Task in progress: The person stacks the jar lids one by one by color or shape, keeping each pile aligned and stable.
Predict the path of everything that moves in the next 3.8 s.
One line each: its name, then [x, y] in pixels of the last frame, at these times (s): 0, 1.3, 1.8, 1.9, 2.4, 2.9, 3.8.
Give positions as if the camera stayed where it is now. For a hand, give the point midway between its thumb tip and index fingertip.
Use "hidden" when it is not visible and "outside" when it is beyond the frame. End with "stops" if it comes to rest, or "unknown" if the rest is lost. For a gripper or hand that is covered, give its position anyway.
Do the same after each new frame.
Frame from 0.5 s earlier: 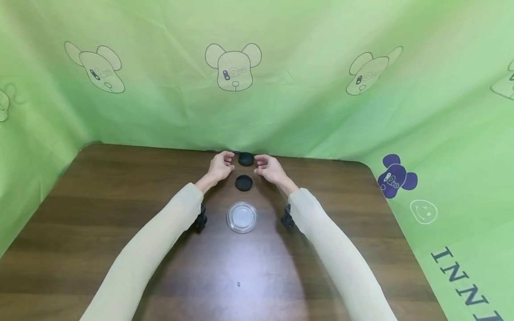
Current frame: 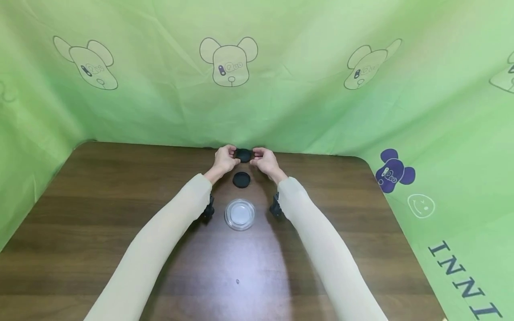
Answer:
black jar lid: [243, 155] [242, 156] [243, 162] [243, 163] [243, 169] [242, 174] [242, 177]
left hand: [252, 154] [254, 155] [254, 160] [254, 162] [254, 167] [254, 172] [253, 175]
right hand: [265, 155] [261, 155] [261, 162] [261, 163] [260, 167] [260, 173] [258, 176]

